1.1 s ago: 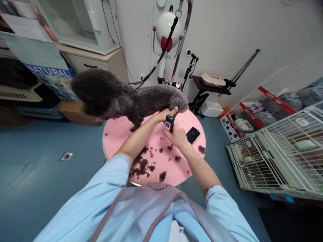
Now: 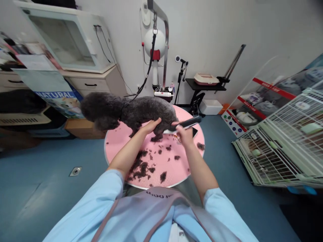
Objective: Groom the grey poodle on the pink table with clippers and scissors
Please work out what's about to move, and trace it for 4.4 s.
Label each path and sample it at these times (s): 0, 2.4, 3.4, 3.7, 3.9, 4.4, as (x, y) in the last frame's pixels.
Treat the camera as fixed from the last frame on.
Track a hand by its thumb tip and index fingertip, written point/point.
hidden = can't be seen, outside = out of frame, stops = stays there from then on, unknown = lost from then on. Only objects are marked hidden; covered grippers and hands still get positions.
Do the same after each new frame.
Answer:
black electric hair clippers: (186, 124) (150, 118) (177, 117) (174, 133) (178, 123) (172, 137)
grey poodle: (135, 113) (131, 107) (137, 110) stops
left hand: (160, 118)/(162, 120) (154, 121)/(155, 121) (156, 116)/(162, 121) (154, 115)/(163, 118) stops
right hand: (175, 124)/(175, 123) (141, 128)/(148, 117) (164, 118)/(170, 115) (161, 133)/(169, 127) (167, 126)/(176, 120) (162, 140)/(166, 133)

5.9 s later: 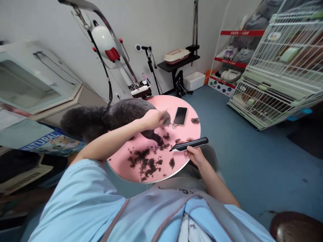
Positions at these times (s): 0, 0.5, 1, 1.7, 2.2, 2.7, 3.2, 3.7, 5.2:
black electric hair clippers: (190, 144) (173, 120) (167, 128) (166, 126) (162, 125) (163, 127) (164, 129) (162, 137) (172, 152)
grey poodle: (117, 116) (121, 117) (123, 115) (126, 115) (126, 116) (124, 116) (123, 117) (122, 119) (127, 122)
left hand: (168, 117)/(165, 119) (150, 91)/(153, 102) (142, 89)/(148, 100) (139, 90)/(147, 102) (139, 91)/(149, 103) (139, 93)/(150, 103) (136, 93)/(149, 104) (155, 108)/(155, 113) (148, 136)/(149, 131)
right hand: (186, 147)/(188, 141) (161, 121)/(166, 117) (161, 134)/(164, 126) (164, 131)/(163, 125) (158, 131)/(158, 127) (159, 132)/(161, 130) (160, 132)/(162, 129) (159, 136)/(161, 131) (167, 152)/(171, 148)

